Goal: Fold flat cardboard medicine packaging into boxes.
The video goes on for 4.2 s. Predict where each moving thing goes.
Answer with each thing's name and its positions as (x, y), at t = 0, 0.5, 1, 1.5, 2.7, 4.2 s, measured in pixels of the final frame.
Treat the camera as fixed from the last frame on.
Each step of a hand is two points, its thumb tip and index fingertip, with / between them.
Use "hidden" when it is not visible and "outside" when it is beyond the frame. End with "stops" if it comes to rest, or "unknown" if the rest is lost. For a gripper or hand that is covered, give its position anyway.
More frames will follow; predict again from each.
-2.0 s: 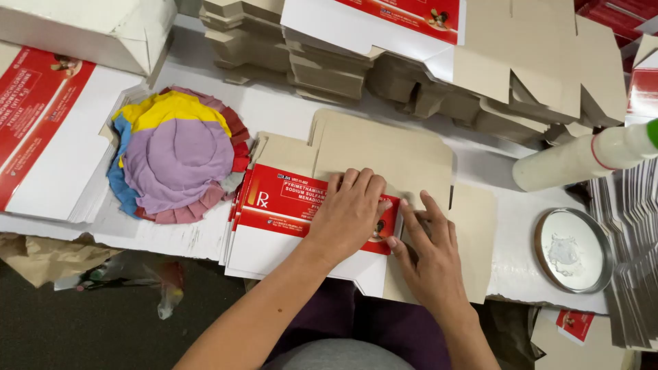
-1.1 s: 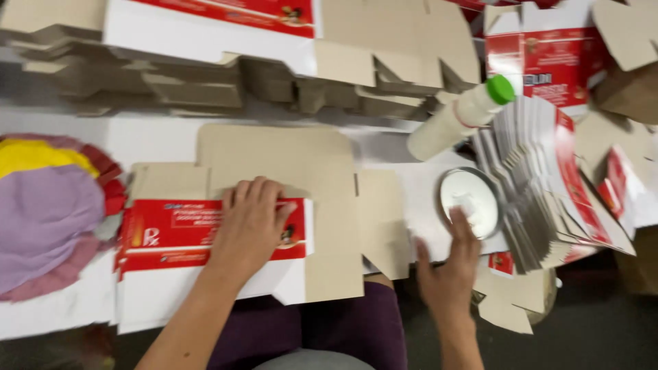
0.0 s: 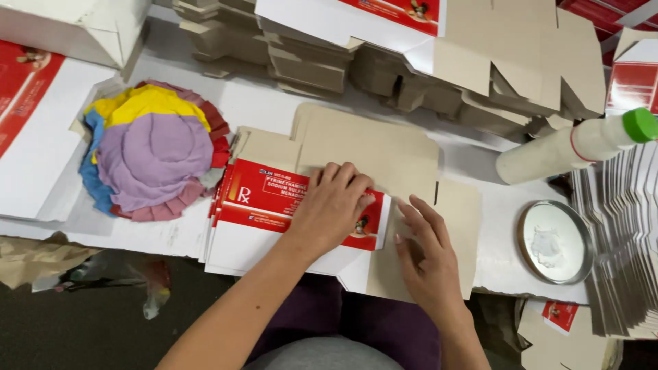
red and white medicine carton: (344, 206) (340, 202) (340, 204) (340, 205) (336, 205) (326, 207)
red and white medicine carton: (442, 36) (442, 36) (442, 36) (442, 36) hidden (426, 55)
left hand: (372, 199)/(367, 185) (369, 200)/(365, 188) (371, 200)/(366, 188) (371, 200)/(366, 189) (375, 211)/(371, 194) (378, 260)/(382, 191)
right hand: (399, 237)/(399, 204) (393, 221)/(382, 197) (395, 273)/(382, 249) (399, 271)/(401, 242) (350, 264)/(404, 192) (443, 93)/(448, 37)

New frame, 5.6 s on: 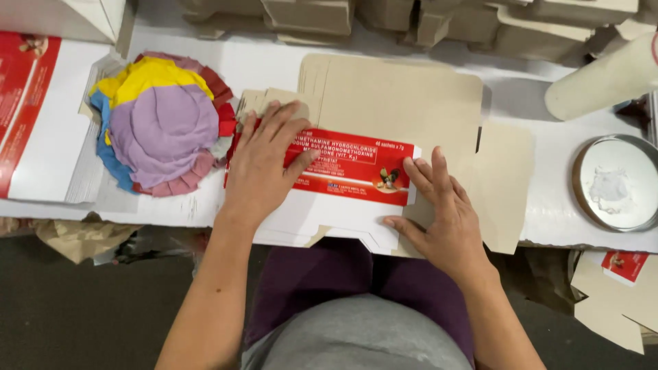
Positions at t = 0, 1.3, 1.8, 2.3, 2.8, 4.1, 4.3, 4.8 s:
red and white medicine carton: (375, 159) (355, 161) (356, 159) (350, 164) (351, 161) (351, 159) (355, 158) (357, 160)
left hand: (314, 154)/(305, 125) (386, 152)/(382, 137) (387, 151)/(381, 138) (381, 152)/(376, 138) (381, 148)/(376, 140) (385, 151)/(381, 138) stops
right hand: (384, 226)/(439, 152) (386, 189)/(401, 149) (383, 246)/(396, 205) (392, 249)/(408, 212) (556, 222)/(587, 202) (414, 222)/(395, 194) (417, 232)/(397, 205) (416, 236)/(397, 203)

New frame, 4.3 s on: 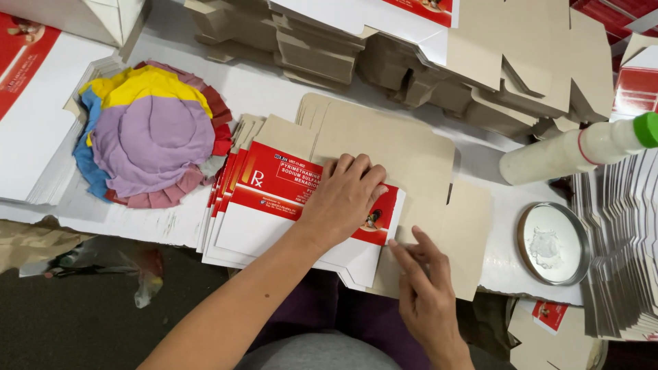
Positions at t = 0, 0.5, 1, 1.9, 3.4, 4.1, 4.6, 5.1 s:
multicolored cloth pad: (152, 134) (152, 134) (152, 134) (152, 134) (137, 149) (343, 210) (286, 215) (172, 150)
red and white medicine carton: (355, 195) (356, 196) (355, 196) (346, 199) (352, 204) (360, 208) (363, 202) (369, 211)
stack of folded medicine cartons: (331, 197) (331, 197) (331, 197) (331, 197) (331, 197) (331, 197) (331, 197) (362, 213)
left hand: (385, 191)/(379, 180) (386, 189)/(377, 180) (385, 191)/(377, 179) (383, 195)/(379, 186) (193, 145)/(195, 119) (391, 229)/(403, 195) (315, 234)/(338, 213) (288, 220)/(268, 170)
right hand: (406, 269)/(392, 243) (405, 272)/(392, 241) (402, 276)/(392, 251) (399, 226)/(425, 187) (406, 233)/(423, 193) (408, 236)/(429, 194) (418, 232)/(433, 193) (421, 237)/(486, 193)

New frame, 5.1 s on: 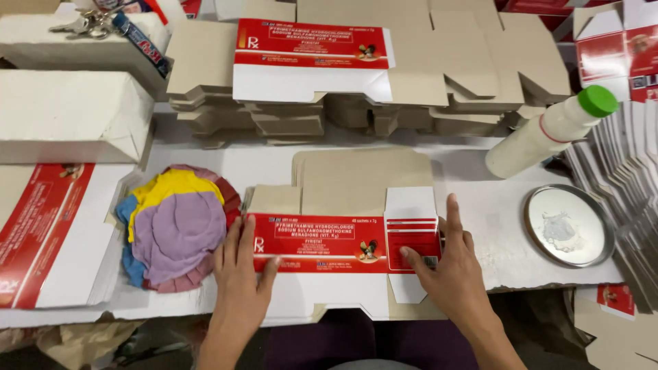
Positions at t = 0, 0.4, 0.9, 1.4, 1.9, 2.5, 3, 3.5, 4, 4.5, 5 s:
red and white medicine carton: (344, 236) (340, 239) (385, 224) (392, 222) (377, 218) (339, 221) (323, 214) (321, 212) (339, 224) (380, 285) hidden
red and white medicine carton: (360, 51) (360, 51) (360, 51) (360, 51) (360, 51) (360, 51) (360, 51) (360, 51) (360, 51) (400, 132) (342, 199)
stack of folded medicine cartons: (344, 238) (341, 239) (386, 216) (392, 218) (377, 212) (347, 221) (347, 215) (354, 222) (354, 222) (354, 222) hidden
left hand: (273, 259)/(245, 220) (264, 267)/(233, 225) (227, 252)/(210, 211) (260, 251)/(242, 208) (265, 241)/(250, 213) (277, 227)/(263, 190) (294, 217)/(283, 195) (303, 221)/(287, 194) (320, 234)/(302, 204) (345, 301)/(332, 268) (171, 192)/(170, 173)
right hand: (407, 252)/(460, 195) (431, 240)/(466, 194) (479, 260)/(580, 203) (449, 245)/(463, 218) (455, 243)/(535, 200) (404, 229)/(457, 182) (376, 246)/(400, 184) (370, 256)/(400, 180) (393, 243)/(422, 179) (417, 177)/(407, 128) (393, 279)/(372, 253)

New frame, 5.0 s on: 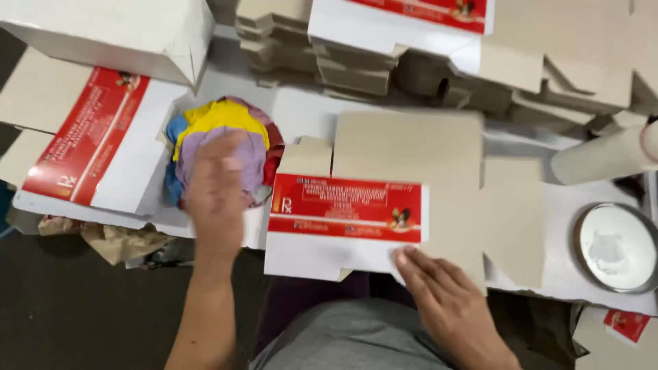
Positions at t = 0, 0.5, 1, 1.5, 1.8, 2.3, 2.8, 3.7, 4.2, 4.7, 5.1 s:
red and white medicine carton: (401, 200) (384, 204) (384, 200) (361, 202) (356, 206) (351, 205) (343, 213) (342, 212) (342, 213) (347, 215) (337, 216)
left hand: (236, 159)/(237, 141) (337, 200)/(329, 186) (343, 201)/(333, 186) (369, 203)/(368, 184) (370, 209)/(361, 197) (377, 210)/(366, 193) (380, 212)/(375, 198) (380, 210)/(375, 198) (380, 209)/(377, 198) (381, 211)/(379, 201) (379, 213)/(379, 205)
right hand: (417, 278)/(404, 251) (396, 252)/(429, 196) (394, 258)/(436, 197) (376, 260)/(417, 202) (546, 264)/(614, 252) (551, 273)/(593, 264) (412, 233)/(404, 211) (414, 278)/(396, 255) (415, 276)/(397, 257) (473, 272)/(490, 243) (423, 251)/(455, 204)

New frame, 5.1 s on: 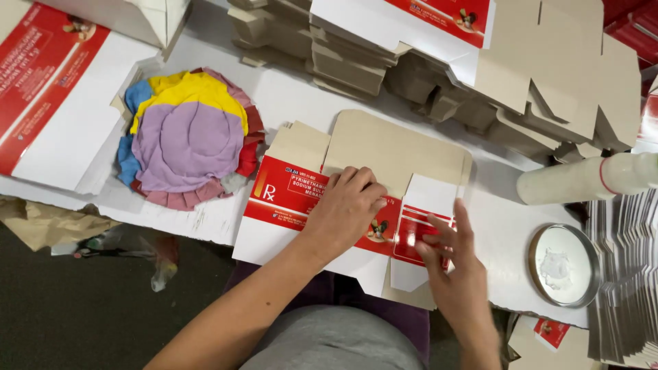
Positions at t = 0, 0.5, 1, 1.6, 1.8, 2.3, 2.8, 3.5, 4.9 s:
multicolored cloth pad: (191, 139) (191, 139) (191, 139) (191, 139) (191, 139) (315, 155) (342, 211) (257, 211) (213, 121)
red and white medicine carton: (355, 208) (361, 201) (363, 201) (364, 200) (370, 207) (370, 206) (364, 202) (364, 205) hidden
red and white medicine carton: (473, 41) (473, 41) (473, 41) (473, 41) (473, 41) (473, 41) (473, 41) (473, 41) (382, 215)
left hand: (384, 204)/(383, 195) (387, 211)/(383, 191) (390, 217)/(384, 192) (393, 219)/(384, 192) (332, 176)/(329, 153) (345, 181)/(354, 144) (389, 235)/(394, 206) (297, 251)/(325, 231) (303, 184)/(303, 158)
right hand: (424, 247)/(462, 202) (391, 239)/(425, 194) (364, 273)/(424, 193) (377, 260)/(424, 196) (412, 234)/(427, 196) (412, 236)/(430, 198) (419, 243)/(441, 196) (416, 231)/(429, 194) (385, 311)/(397, 274)

